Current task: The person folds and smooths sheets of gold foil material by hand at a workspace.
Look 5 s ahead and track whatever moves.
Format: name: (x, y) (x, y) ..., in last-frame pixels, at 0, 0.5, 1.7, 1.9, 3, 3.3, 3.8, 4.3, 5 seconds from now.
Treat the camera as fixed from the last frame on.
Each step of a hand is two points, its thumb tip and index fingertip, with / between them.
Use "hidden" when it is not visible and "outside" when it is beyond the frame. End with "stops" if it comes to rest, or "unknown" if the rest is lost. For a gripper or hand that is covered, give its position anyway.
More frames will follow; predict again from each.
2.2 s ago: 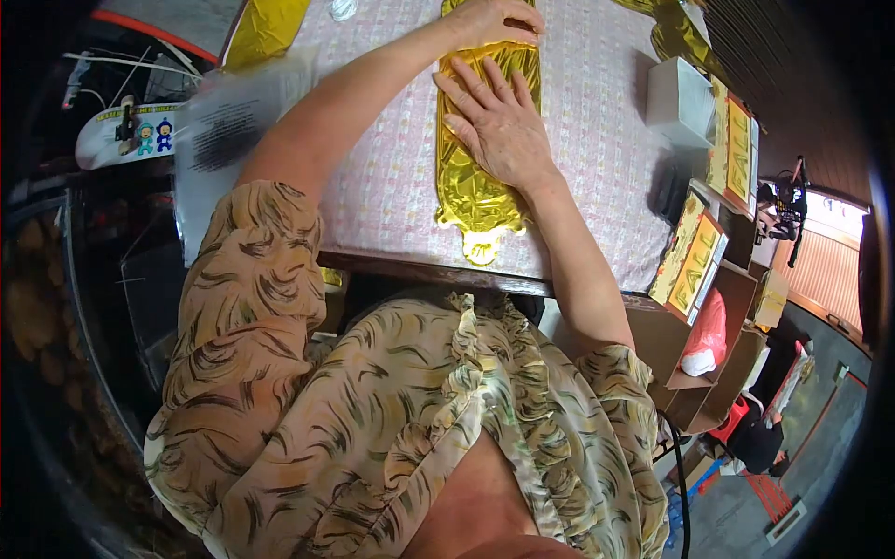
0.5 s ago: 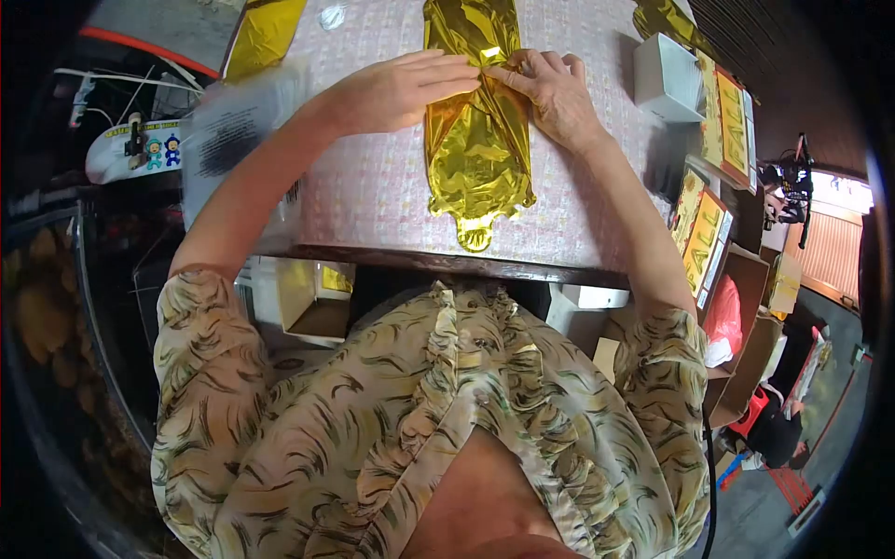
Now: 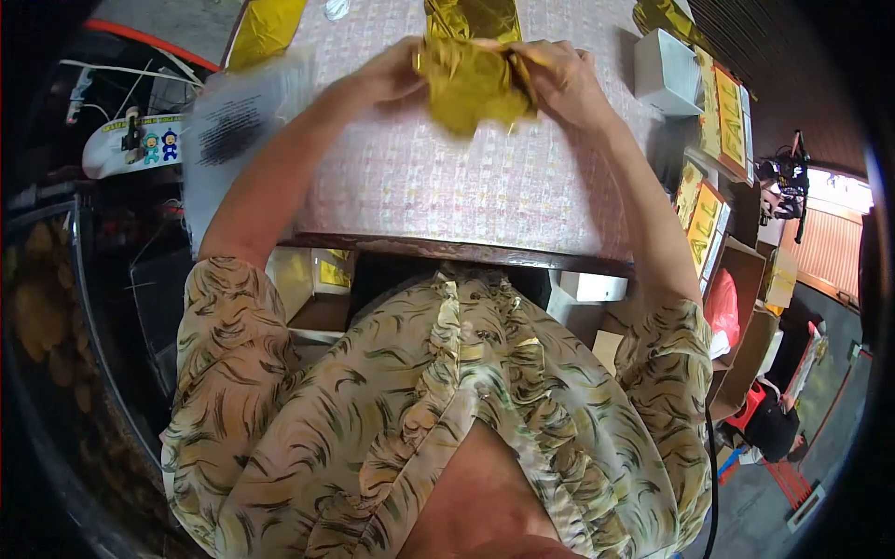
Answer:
gold foil balloon: (474, 67) (477, 30) (472, 23) (472, 19) (458, 6) (463, 7) (460, 7) stops
left hand: (448, 59)/(468, 57) (453, 16)/(464, 19) (430, 57)/(417, 60) (432, 58)/(417, 62) (425, 57)/(417, 28) (433, 65)/(435, 31) (459, 14)/outside outside (442, 65)/(436, 14)
right hand: (534, 74)/(509, 45) (518, 59)/(520, 54) (509, 57)/(522, 57) (512, 53)/(525, 58) (457, 36)/(486, 3) unknown

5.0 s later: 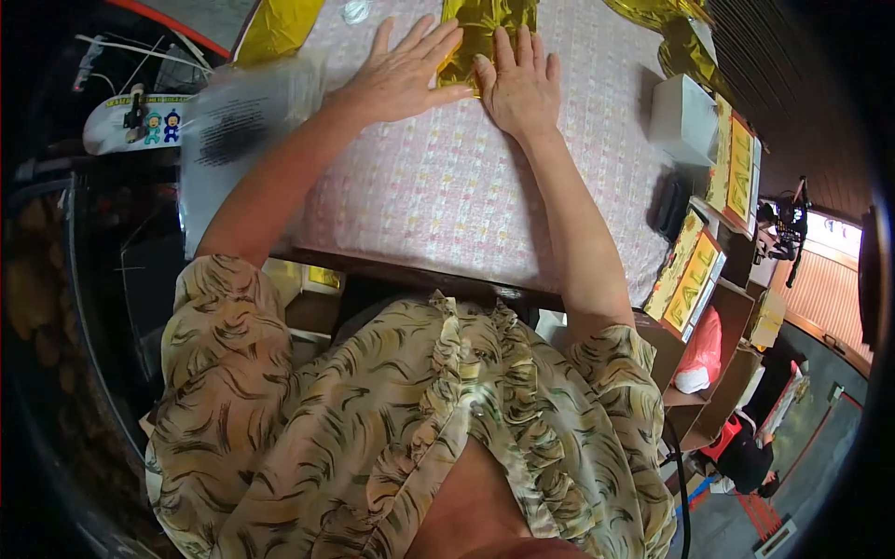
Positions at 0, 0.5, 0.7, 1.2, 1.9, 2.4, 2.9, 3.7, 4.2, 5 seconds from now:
gold foil balloon: (484, 39) (488, 27) (487, 31) (498, 43) (500, 35) (483, 85) (494, 140) (492, 137) (490, 136) (484, 145)
left hand: (459, 87)/(459, 32) (507, 71)/(487, 13) (505, 72)/(486, 19) (508, 89)/(487, 23) (513, 89)/(485, 18) (341, 38)/(329, 7) (497, 92)/(527, 73) (503, 107)/(522, 85) (519, 87)/(528, 68) (530, 89)/(543, 89)
right hand: (477, 59)/(503, 26) (480, 61)/(502, 27) (493, 64)/(502, 30) (529, 4)/(552, 0) (529, 14)/(538, 18) (546, 136)/(541, 123) (542, 174)/(537, 161) (539, 163)/(535, 139) (536, 164)/(527, 143) (543, 179)/(518, 168)

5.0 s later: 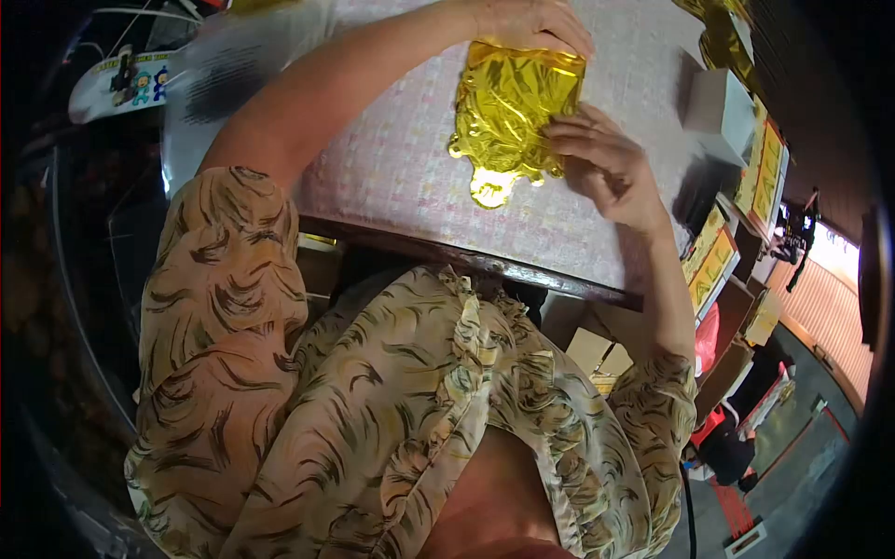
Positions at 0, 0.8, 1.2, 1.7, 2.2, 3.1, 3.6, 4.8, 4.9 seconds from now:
gold foil balloon: (515, 109) (514, 103) (517, 92) (512, 101) (515, 107) (517, 110) (518, 106) (539, 57) (537, 55)
left hand: (569, 55)/(583, 57) (573, 52)/(583, 52) (588, 23)/(590, 31) (576, 49)/(579, 52) (562, 61)/(574, 53) (565, 63)/(577, 55) (569, 68)/(593, 53) (491, 80)/(469, 89) (481, 66)/(466, 76)
right hand: (579, 155)/(554, 140) (501, 153)/(480, 92) (495, 154)/(478, 92) (505, 153)/(483, 92) (532, 145)/(508, 95) (593, 110)/(584, 78) (582, 120)/(569, 102) (588, 122)/(576, 102) (584, 118)/(582, 100)

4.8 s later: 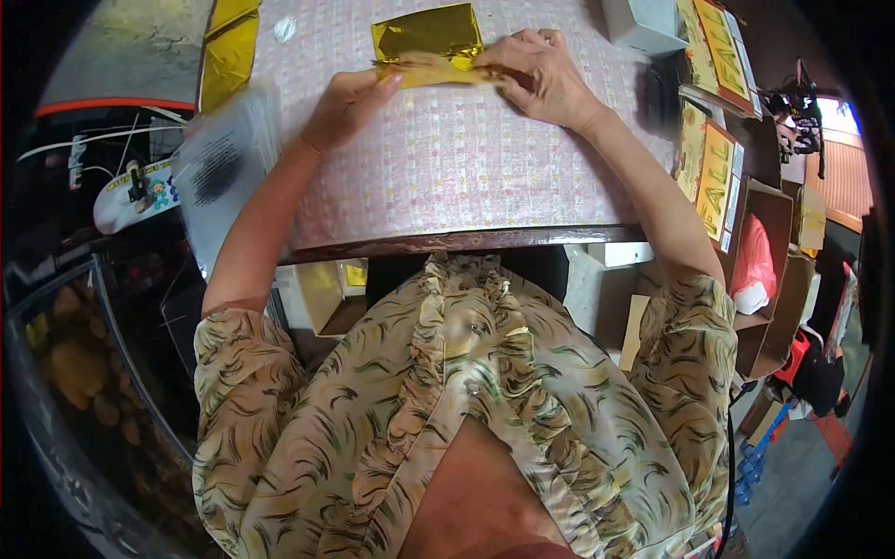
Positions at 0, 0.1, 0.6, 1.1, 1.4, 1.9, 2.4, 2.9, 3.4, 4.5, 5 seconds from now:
gold foil balloon: (429, 48) (429, 47) (429, 76) (430, 71) (425, 59) (424, 49) (425, 49) (425, 54) (423, 55) (438, 72) (439, 88)
left hand: (397, 85)/(391, 100) (390, 79)/(388, 92) (388, 100)/(388, 70) (381, 100)/(386, 85) (380, 102)/(383, 84) (388, 89)/(379, 88) (390, 82)/(376, 89) (388, 88)/(374, 97) (391, 89)/(374, 101) (369, 86)/(345, 34) (466, 179)/(441, 110)
right hand: (504, 79)/(483, 67) (499, 77)/(488, 63) (498, 80)/(483, 71) (494, 78)/(482, 68) (499, 86)/(483, 69) (482, 72)/(486, 71) (486, 70)/(488, 70) (480, 69)/(482, 63) (480, 70)/(482, 55) (486, 116)/(481, 104) (489, 118)/(482, 106)

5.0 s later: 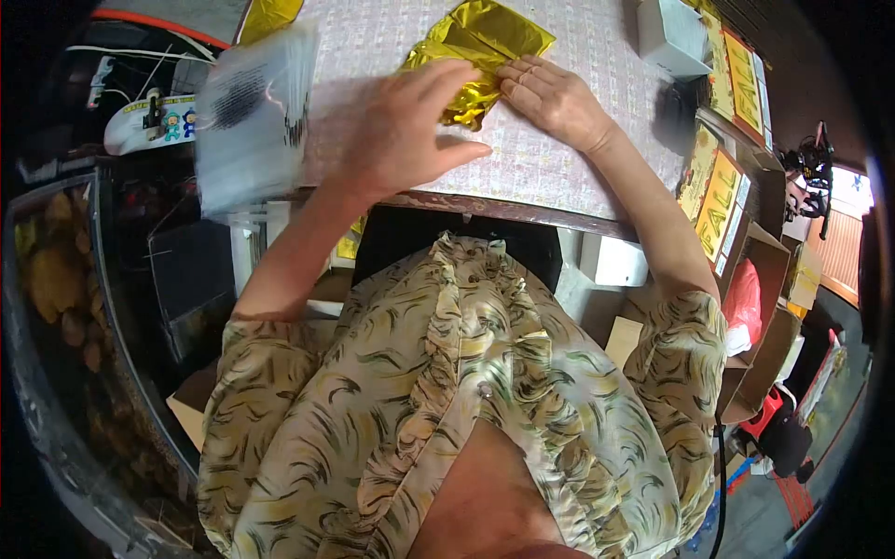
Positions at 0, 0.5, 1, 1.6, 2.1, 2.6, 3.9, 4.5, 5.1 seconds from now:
gold foil balloon: (475, 56) (480, 46) (486, 34) (492, 35) (496, 35) (499, 25) (471, 40) (475, 45) (483, 49)
left hand: (485, 138)/(475, 70) (505, 115)/(484, 79) (499, 91)/(488, 80) (482, 64)/(465, 66) (482, 63)/(463, 62) (475, 76)/(486, 61) (433, 77)/(422, 69) (439, 74)/(425, 76) (473, 76)/(490, 39)
right hand: (514, 97)/(510, 84) (522, 85)/(520, 63) (521, 83)/(523, 70) (517, 70)/(525, 65) (509, 91)/(498, 69) (511, 88)/(502, 68) (526, 78)/(519, 72) (521, 72)/(526, 67) (526, 77)/(532, 72)

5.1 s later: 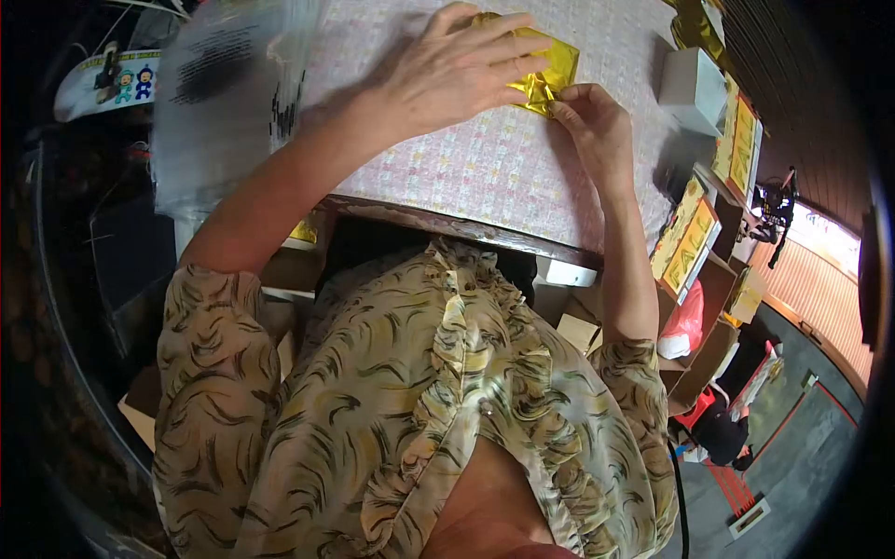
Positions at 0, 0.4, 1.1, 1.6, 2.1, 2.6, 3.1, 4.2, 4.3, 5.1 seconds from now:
left hand: (512, 97)/(545, 65) (514, 96)/(543, 63) (511, 99)/(544, 68) (532, 115)/(558, 66) (531, 93)/(567, 72) (532, 96)/(562, 91) (532, 94)/(553, 88) (530, 84)/(577, 44) (535, 55)/(570, 9) (537, 46)/(524, 35)
right hand: (557, 106)/(563, 101) (562, 110)/(568, 104) (561, 117)/(566, 120) (559, 120)/(563, 122) (561, 124)/(563, 124) (560, 123)/(561, 125) (567, 125)/(567, 128) (482, 124)/(540, 70) (479, 124)/(541, 72) (475, 127)/(538, 69)

